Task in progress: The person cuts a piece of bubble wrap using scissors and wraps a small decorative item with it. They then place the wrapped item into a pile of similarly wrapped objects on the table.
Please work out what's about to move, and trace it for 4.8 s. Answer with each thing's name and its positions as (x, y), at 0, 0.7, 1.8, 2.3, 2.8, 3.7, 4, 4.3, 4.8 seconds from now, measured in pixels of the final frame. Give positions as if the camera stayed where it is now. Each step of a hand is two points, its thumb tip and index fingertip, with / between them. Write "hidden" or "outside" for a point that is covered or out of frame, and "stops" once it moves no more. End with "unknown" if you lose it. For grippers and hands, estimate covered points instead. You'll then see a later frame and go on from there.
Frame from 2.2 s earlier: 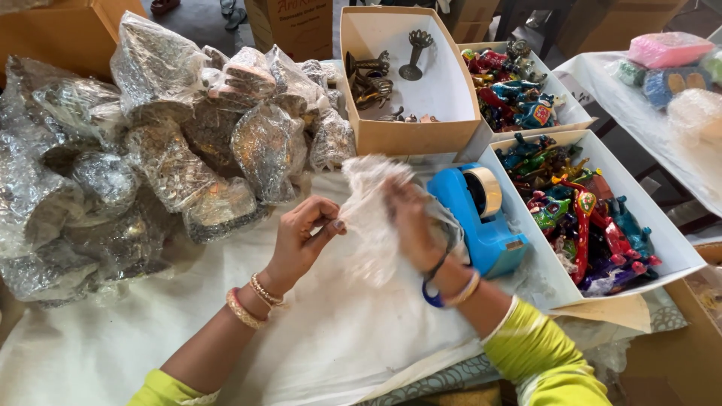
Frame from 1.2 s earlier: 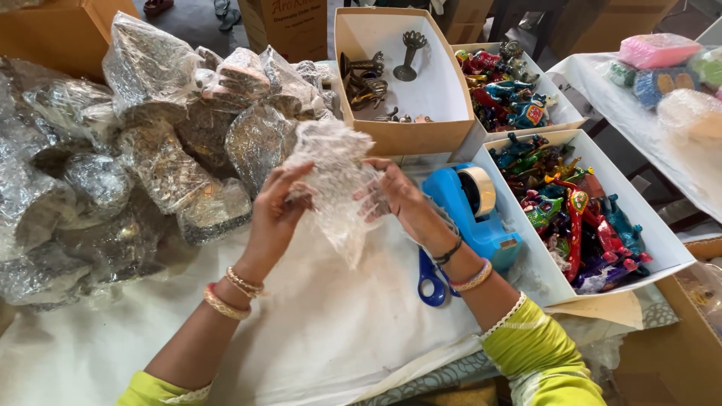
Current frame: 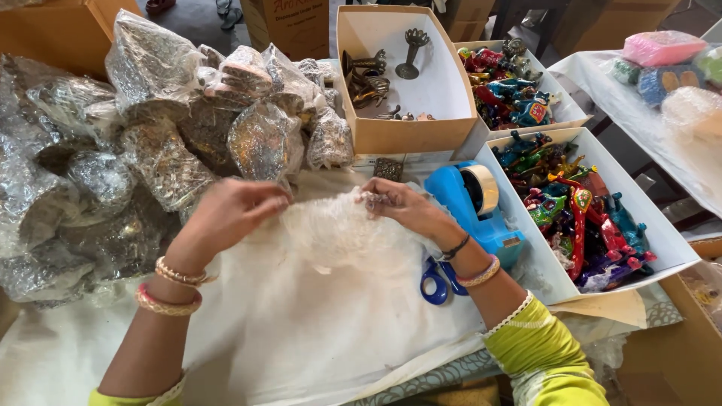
clear bubble wrap sheet: (333, 229) (360, 274) (328, 235) (323, 237) (327, 243) (315, 247) stops
blue-handled scissors: (435, 268) (435, 268) (435, 268) (435, 268) (435, 268) (407, 272) (405, 277) (409, 287) (410, 300)
left hand: (283, 220)/(298, 210) (334, 247)/(344, 231) (311, 233)/(308, 216) (278, 199)/(279, 190) (317, 263)/(301, 247) (345, 258)/(344, 225) (347, 273)/(358, 235) stops
right hand: (368, 206)/(359, 194) (368, 244)/(355, 227) (358, 262)/(353, 225) (360, 263)/(354, 224) (372, 190)/(390, 194) (425, 297)/(421, 277) (428, 319)/(427, 290) (437, 327)/(433, 283) (446, 310)/(433, 301)

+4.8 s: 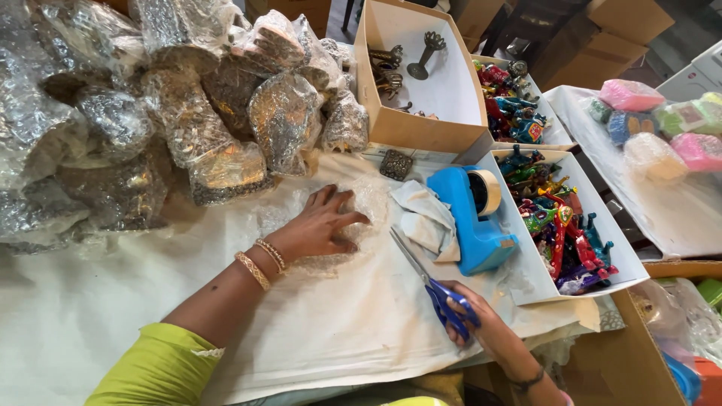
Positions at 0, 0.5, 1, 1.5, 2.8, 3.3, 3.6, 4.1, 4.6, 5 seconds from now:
blue-handled scissors: (431, 283) (411, 261) (406, 249) (405, 250) (414, 253) (416, 255) (419, 256) (410, 248) (405, 238) (399, 234)
right hand: (449, 298)/(433, 289) (423, 275)/(412, 270) (422, 263)/(414, 265) (422, 264)/(412, 263) (429, 265)/(419, 269) (433, 270)/(425, 260) (437, 268)/(424, 270) (422, 262)/(413, 256) (413, 253)/(408, 249) (410, 246)/(404, 243)

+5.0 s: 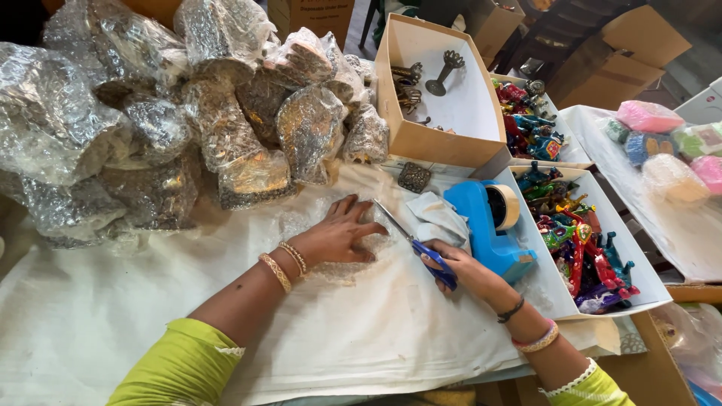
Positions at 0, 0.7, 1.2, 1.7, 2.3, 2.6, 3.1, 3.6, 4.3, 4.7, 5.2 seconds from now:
clear bubble wrap sheet: (338, 235) (340, 234) (341, 234) (341, 234) (340, 237) (334, 237) (346, 235) (341, 230) (357, 230) (348, 238) (353, 242)
blue-handled scissors: (414, 244) (415, 242) (410, 233) (422, 226) (435, 250) stops
left hand: (371, 262)/(386, 233) (372, 263)/(386, 233) (372, 263)/(386, 235) (372, 263)/(386, 235) (352, 235)/(357, 215) (350, 239)/(354, 213) (361, 236)/(358, 215) (354, 184)/(354, 180) (354, 249)/(362, 207) (338, 214)/(334, 201) (327, 226)/(324, 216)
right hand: (423, 257)/(417, 254) (421, 256)/(419, 259) (416, 244)/(413, 248) (424, 240)/(422, 240) (427, 231)/(424, 223) (407, 206)/(396, 195) (425, 188)/(429, 186) (384, 222)/(389, 212) (404, 224)/(409, 218) (388, 260)/(394, 242) (399, 247)/(399, 234)

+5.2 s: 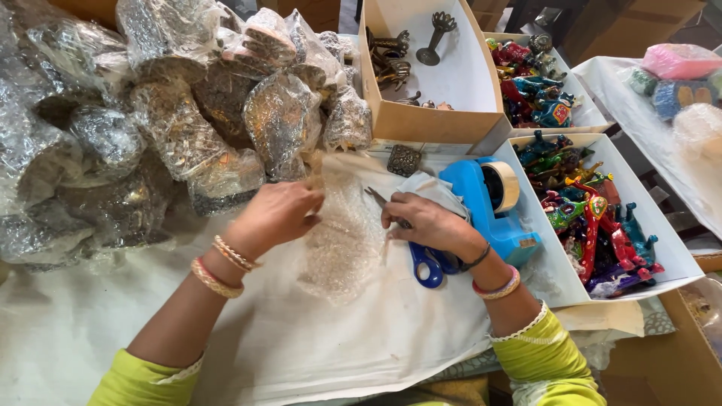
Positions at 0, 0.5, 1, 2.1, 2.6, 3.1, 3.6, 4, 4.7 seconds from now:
blue-handled scissors: (417, 246) (417, 246) (417, 246) (411, 239) (424, 274) (417, 311) (401, 306) (401, 301) (390, 291)
left hand: (314, 222)/(310, 212) (359, 258)/(371, 210) (362, 259)/(370, 210) (369, 254)/(355, 201) (372, 254)/(357, 203) stops
right hand: (390, 239)/(389, 226) (388, 250)/(389, 240) (384, 252)/(388, 241) (425, 280)/(423, 251) (457, 302)/(443, 264) (449, 322)/(432, 318) (422, 320)/(417, 313) (417, 317)/(416, 305) (412, 300)/(410, 307)

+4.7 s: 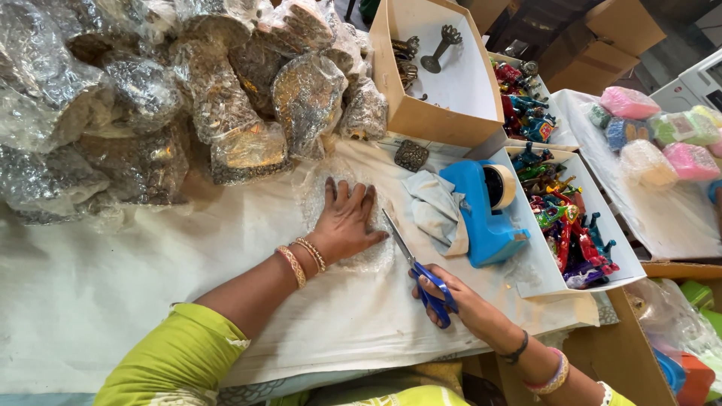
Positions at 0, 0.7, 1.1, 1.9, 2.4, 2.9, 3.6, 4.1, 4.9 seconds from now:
blue-handled scissors: (415, 265) (410, 251) (409, 247) (405, 236) (401, 228) (399, 220) (408, 203) (413, 217) (414, 218)
left hand: (385, 238)/(367, 188) (387, 236)/(368, 185) (387, 235)/(367, 183) (388, 237)/(362, 184) (388, 237)/(362, 186) (387, 235)/(366, 194) (387, 237)/(367, 197) (366, 195)/(365, 175) (366, 167)/(362, 157)
right hand: (423, 279)/(417, 287) (416, 261)/(413, 275) (418, 253)/(404, 264) (410, 242)/(403, 253) (403, 236)/(401, 247) (400, 227)/(403, 242) (405, 209)/(405, 216) (431, 246)/(420, 208) (396, 169)/(395, 158)

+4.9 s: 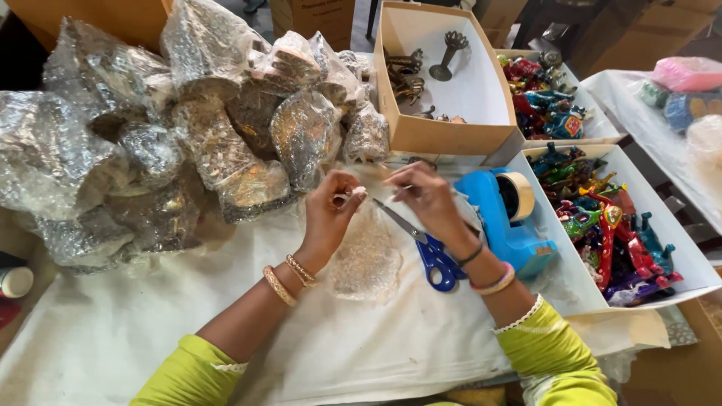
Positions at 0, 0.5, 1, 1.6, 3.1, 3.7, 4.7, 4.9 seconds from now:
clear bubble wrap sheet: (363, 250) (363, 250) (363, 250) (363, 250) (351, 256) (357, 243) (355, 236) (354, 229)
small ornate metal box: (421, 166) (421, 166) (421, 166) (421, 166) (421, 166) (415, 166) (368, 215) (365, 209)
crumpled pale cloth: (463, 217) (463, 217) (463, 217) (463, 217) (432, 226) (470, 221) stops
small plastic wrap scrap: (359, 193) (387, 193) (600, 270) hidden hidden hidden hidden hidden
left hand: (363, 194)/(357, 185) (367, 203)/(367, 188) (360, 206)/(364, 198) (347, 197)/(349, 191) (360, 261)/(374, 235) (350, 250)/(361, 214) (341, 238)/(337, 211) (339, 239)/(339, 210)
right hand: (392, 192)/(389, 182) (397, 189)/(393, 180) (604, 277)/(611, 273) (540, 275)/(543, 259) (423, 214)/(432, 210) (413, 181)/(420, 147) (375, 232)/(362, 200) (377, 222)/(366, 195)

